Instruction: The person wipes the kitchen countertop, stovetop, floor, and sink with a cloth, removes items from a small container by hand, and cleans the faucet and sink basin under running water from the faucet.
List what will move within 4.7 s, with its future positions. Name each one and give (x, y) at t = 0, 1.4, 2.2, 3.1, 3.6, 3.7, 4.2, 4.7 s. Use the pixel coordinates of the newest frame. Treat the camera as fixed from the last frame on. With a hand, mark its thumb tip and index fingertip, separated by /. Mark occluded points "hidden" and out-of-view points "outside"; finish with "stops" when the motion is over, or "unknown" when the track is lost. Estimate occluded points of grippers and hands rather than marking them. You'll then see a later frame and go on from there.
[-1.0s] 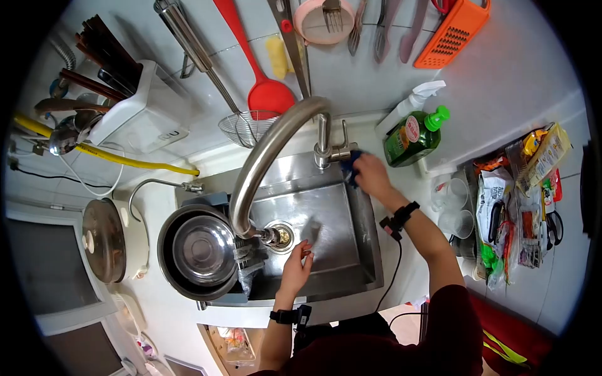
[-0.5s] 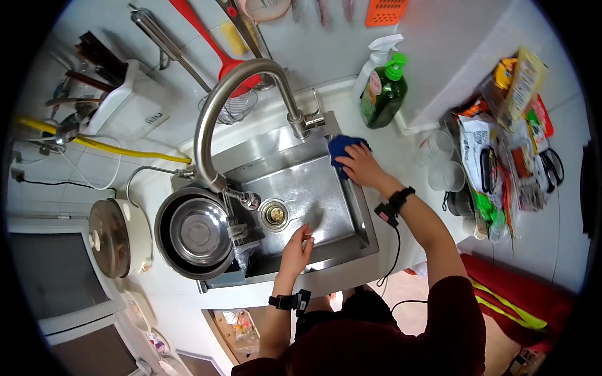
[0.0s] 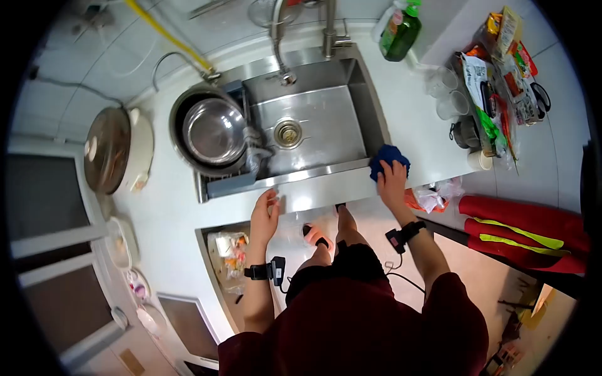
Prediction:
blue cloth: (388, 162) (342, 41) (340, 61) (325, 36) (341, 65) (333, 65) (283, 75) (270, 31)
left hand: (276, 201)/(271, 188) (332, 122)/(326, 111) (332, 109)/(329, 103) (323, 116)/(318, 107) (316, 108)/(307, 93) (328, 93)/(319, 75) (275, 44)/(276, 38) outside
right hand: (378, 172)/(382, 158) (336, 52)/(336, 31) (339, 69)/(339, 52) (319, 36)/(334, 23) (336, 71)/(338, 47) (328, 81)/(339, 41) (348, 58)/(341, 17) (310, 59)/(310, 59)

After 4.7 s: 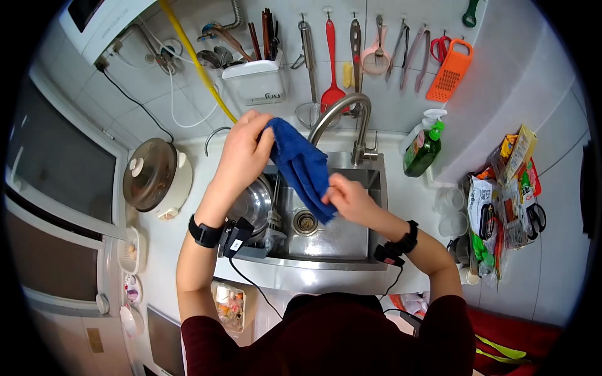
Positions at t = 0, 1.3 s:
blue cloth: (301, 167) (343, 122)
left hand: (273, 128)/(275, 124) (319, 138)/(310, 116)
right hand: (328, 189)/(328, 188) (376, 101)/(386, 94)

